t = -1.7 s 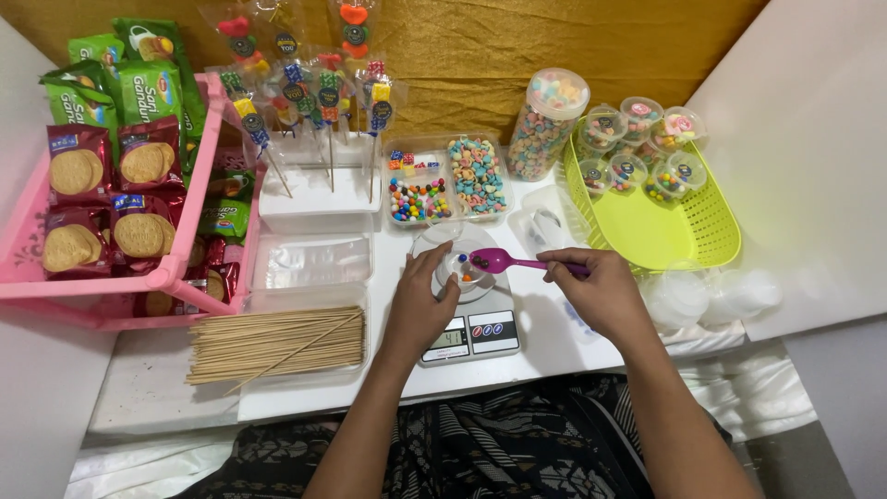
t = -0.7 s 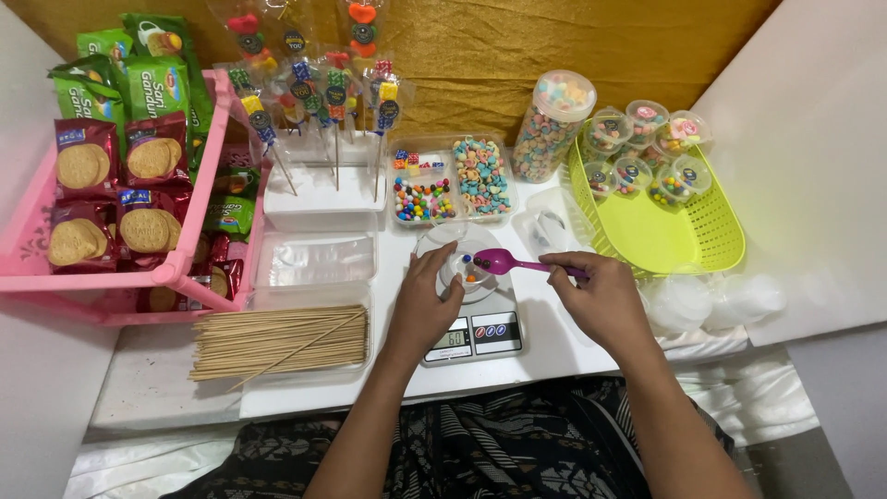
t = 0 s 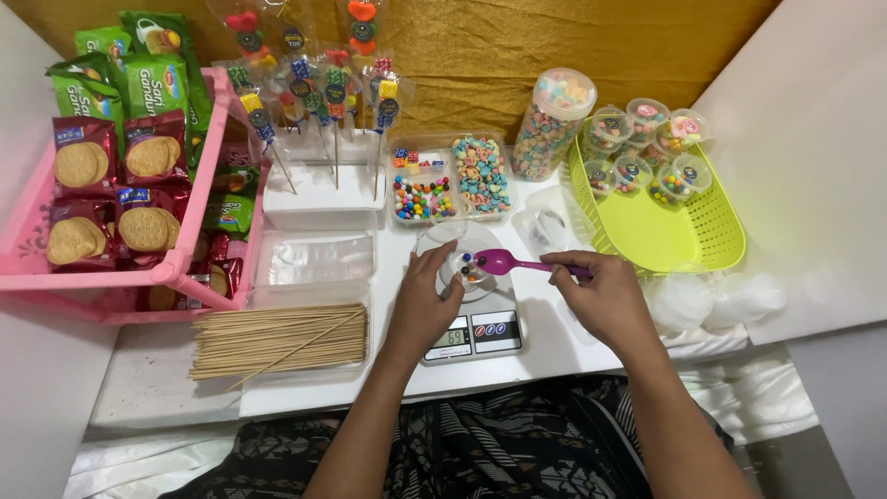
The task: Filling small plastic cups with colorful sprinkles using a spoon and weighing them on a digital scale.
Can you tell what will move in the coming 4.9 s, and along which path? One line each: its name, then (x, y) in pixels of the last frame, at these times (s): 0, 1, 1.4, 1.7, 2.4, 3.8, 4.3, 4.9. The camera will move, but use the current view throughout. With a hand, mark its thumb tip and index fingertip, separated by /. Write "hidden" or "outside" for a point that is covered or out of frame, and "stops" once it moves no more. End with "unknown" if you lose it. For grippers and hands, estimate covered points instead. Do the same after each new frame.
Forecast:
purple plastic spoon: (524, 263) (524, 260) (524, 259) (525, 254) (480, 178) (447, 166) (449, 175) (450, 189)
right hand: (560, 272)/(545, 261) (559, 269)/(545, 258) (560, 268)/(543, 258) (562, 264)/(544, 253) (500, 182)/(485, 174) (466, 168)/(454, 163) (477, 173)/(461, 168) (471, 187)/(461, 183)

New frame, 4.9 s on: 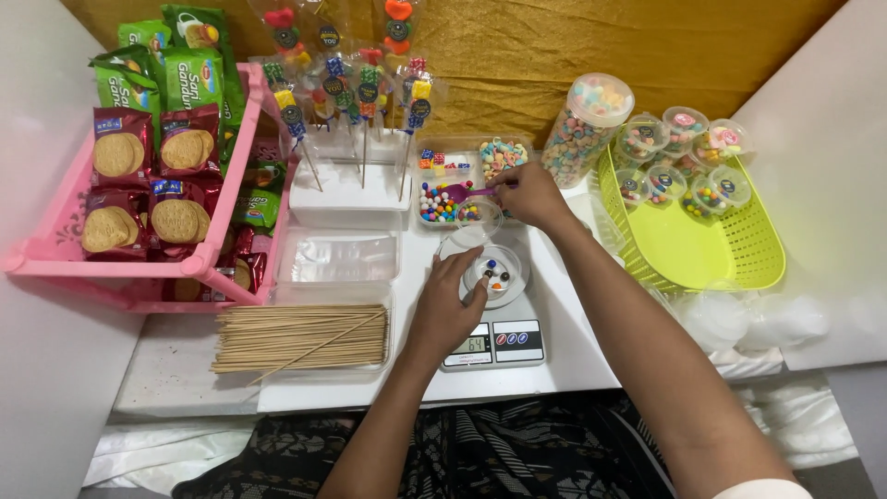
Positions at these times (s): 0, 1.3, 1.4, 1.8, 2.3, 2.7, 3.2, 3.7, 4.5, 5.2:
purple plastic spoon: (477, 193) (530, 228) (539, 247) (552, 267) (552, 269) (551, 269) (554, 269) stops
right hand: (499, 192)/(488, 187) (568, 232)/(552, 222) (576, 249)/(559, 237) (593, 272)/(574, 261) (589, 275)/(573, 265) (592, 275)/(574, 264) (593, 275)/(575, 264) (595, 277)/(578, 267) stops

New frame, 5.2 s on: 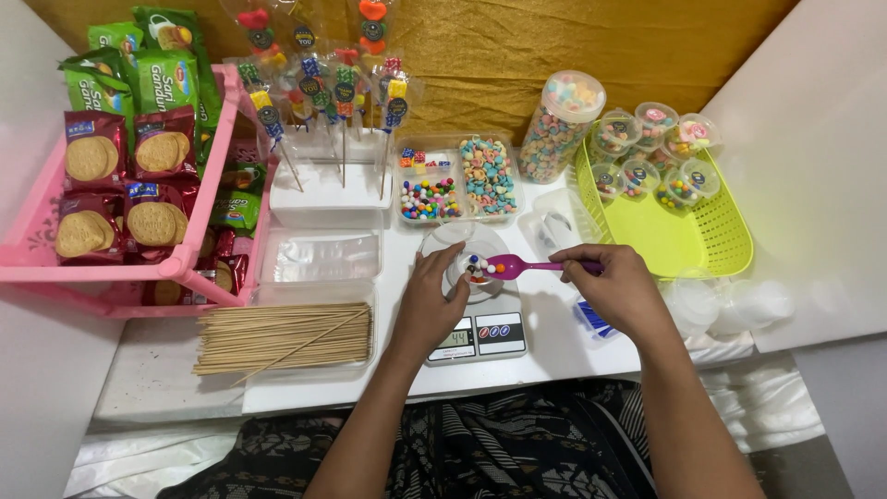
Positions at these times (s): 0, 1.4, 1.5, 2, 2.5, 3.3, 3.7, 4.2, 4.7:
purple plastic spoon: (535, 265) (535, 264) (535, 263) (534, 262) (533, 263) (532, 262) (532, 261) (540, 242) (545, 233)
right hand: (571, 272)/(556, 262) (573, 272)/(557, 262) (572, 270)/(558, 261) (571, 272)/(554, 262) (569, 271)/(553, 259) (571, 268)/(554, 258) (568, 267)/(552, 257) (574, 251)/(558, 240) (581, 245)/(566, 233)

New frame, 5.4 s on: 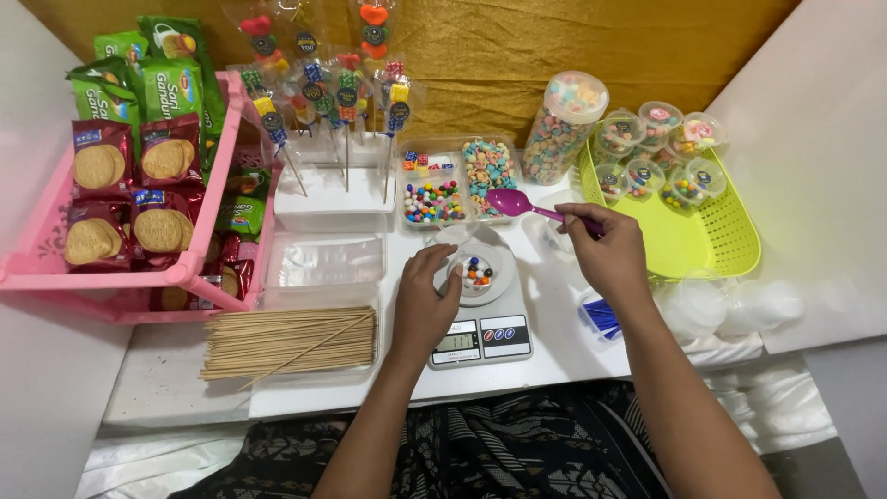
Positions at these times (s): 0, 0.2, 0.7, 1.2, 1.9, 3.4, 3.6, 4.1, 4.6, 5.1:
purple plastic spoon: (539, 211) (513, 182) (460, 176) (458, 189) (474, 178) (526, 266) stops
right hand: (572, 223)/(556, 209) (538, 188)/(524, 178) (483, 167)/(465, 165) (477, 189)/(469, 186) (499, 183)/(487, 175) (559, 273)/(544, 261) stops

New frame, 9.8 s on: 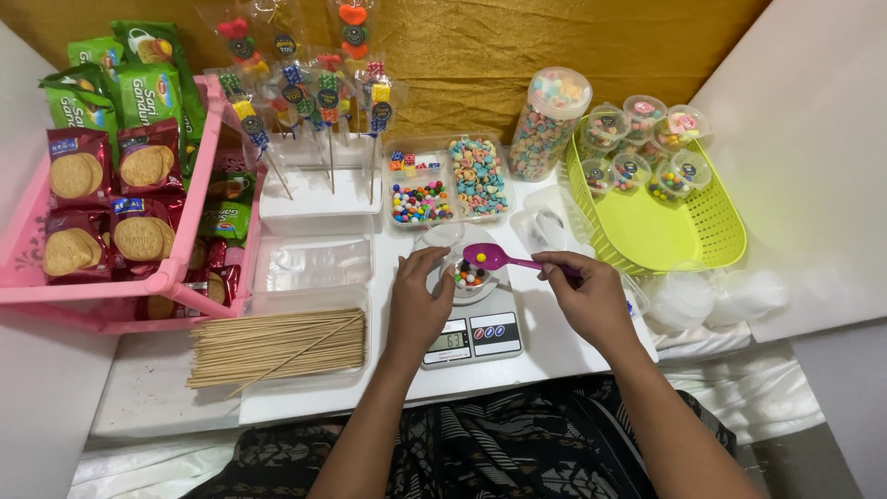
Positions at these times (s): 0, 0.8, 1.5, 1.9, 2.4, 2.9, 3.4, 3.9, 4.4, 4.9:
purple plastic spoon: (516, 262) (516, 260) (511, 260) (506, 268) (508, 258) (511, 269) (507, 264) (487, 179) (445, 184) (452, 190)
right hand: (551, 268)/(534, 260) (550, 269)/(533, 259) (549, 266)/(529, 260) (540, 266)/(517, 267) (549, 264)/(519, 257) (551, 270)/(521, 270) (544, 263)/(515, 262) (520, 179)/(503, 169) (465, 172)/(450, 167) (479, 188)/(467, 177)

